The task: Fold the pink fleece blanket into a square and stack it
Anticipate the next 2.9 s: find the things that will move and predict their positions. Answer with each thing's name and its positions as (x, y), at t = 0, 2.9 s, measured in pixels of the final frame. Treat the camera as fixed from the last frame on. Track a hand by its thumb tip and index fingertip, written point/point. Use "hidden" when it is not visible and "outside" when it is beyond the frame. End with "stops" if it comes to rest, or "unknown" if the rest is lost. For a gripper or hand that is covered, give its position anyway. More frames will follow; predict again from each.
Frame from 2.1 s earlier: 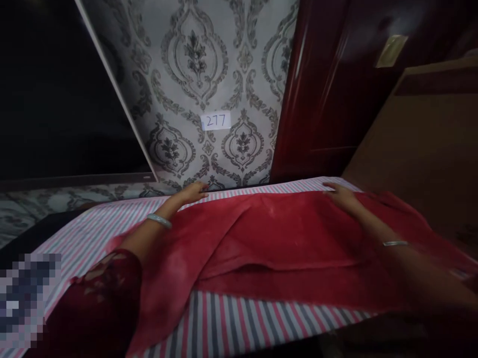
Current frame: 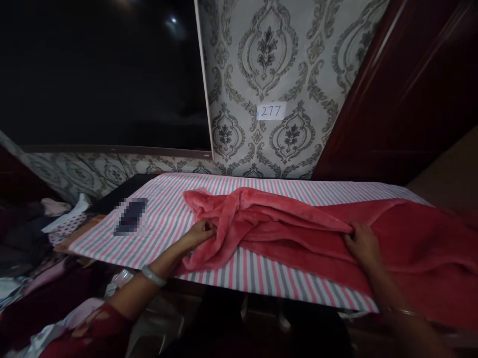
pink-red fleece blanket: (344, 239) (321, 228)
left hand: (218, 231)/(210, 230) (187, 213)/(186, 214)
right hand: (344, 231)/(340, 225) (271, 235)/(263, 227)

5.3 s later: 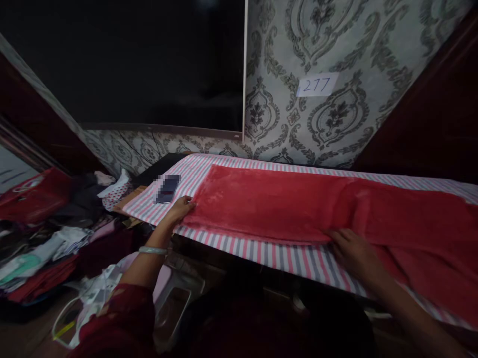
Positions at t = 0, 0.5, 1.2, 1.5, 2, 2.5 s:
pink-red fleece blanket: (347, 221) (320, 218) (253, 210) (242, 204) stops
left hand: (198, 202)/(193, 199) (192, 211)/(187, 203) (188, 224)/(187, 213) (181, 210)/(181, 202) (180, 211)/(178, 206) (176, 208)/(171, 204)
right hand: (333, 240)/(321, 232) (283, 199)/(277, 196) (218, 176)/(221, 176) (216, 155)/(217, 154) (214, 164)/(215, 165) (212, 166)/(213, 166)

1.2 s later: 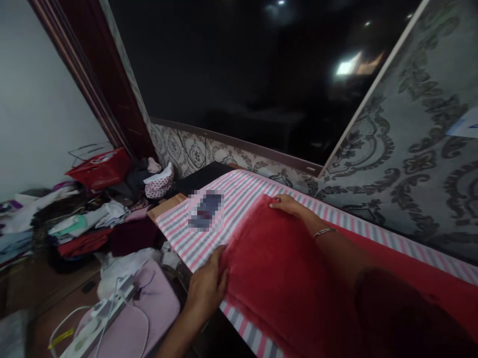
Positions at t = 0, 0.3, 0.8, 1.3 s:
pink-red fleece blanket: (321, 288) (308, 275) (301, 272) (295, 267)
left hand: (223, 269)/(224, 248) (221, 249)/(222, 234) (217, 244)/(215, 233) (212, 235)/(207, 226)
right hand: (268, 206)/(271, 206) (274, 180)/(275, 178) (265, 187)/(266, 189) (260, 188)/(261, 188)

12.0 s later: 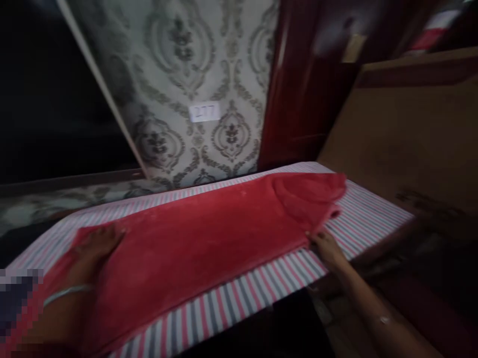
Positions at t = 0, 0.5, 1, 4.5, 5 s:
pink-red fleece blanket: (205, 239) (212, 220) (233, 208) (239, 206) (241, 209)
right hand: (305, 234)/(308, 234) (308, 227)/(309, 222) (320, 212)/(316, 209) (383, 199)/(382, 197) (284, 160)/(284, 156)

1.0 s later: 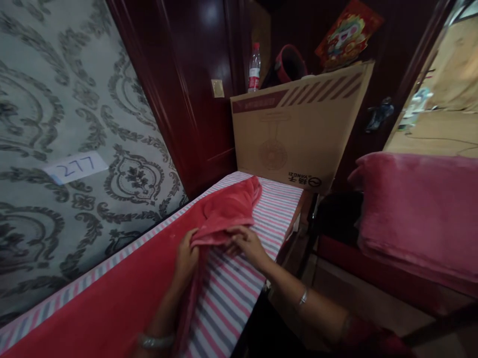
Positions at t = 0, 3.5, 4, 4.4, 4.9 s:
pink-red fleece blanket: (146, 283) (169, 264) (175, 264) (177, 261) (172, 256)
left hand: (198, 244)/(200, 229) (194, 251)/(195, 242) (195, 254)/(198, 243) (196, 255)/(199, 246) (196, 252)/(199, 241)
right hand: (238, 233)/(237, 229) (283, 192)/(282, 191) (208, 186)/(208, 183) (202, 197)/(202, 193) (278, 185)/(285, 178)

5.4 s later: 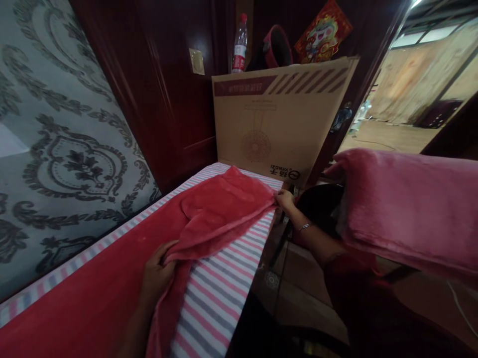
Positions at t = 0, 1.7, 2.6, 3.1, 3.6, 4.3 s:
pink-red fleece blanket: (146, 264) (147, 279) (158, 273) (208, 237) (227, 224) (228, 222)
left hand: (176, 256)/(178, 244) (211, 275)/(225, 258) (225, 282)/(236, 268) (213, 187)/(215, 185) (235, 175)/(232, 175) (219, 165)/(216, 168)

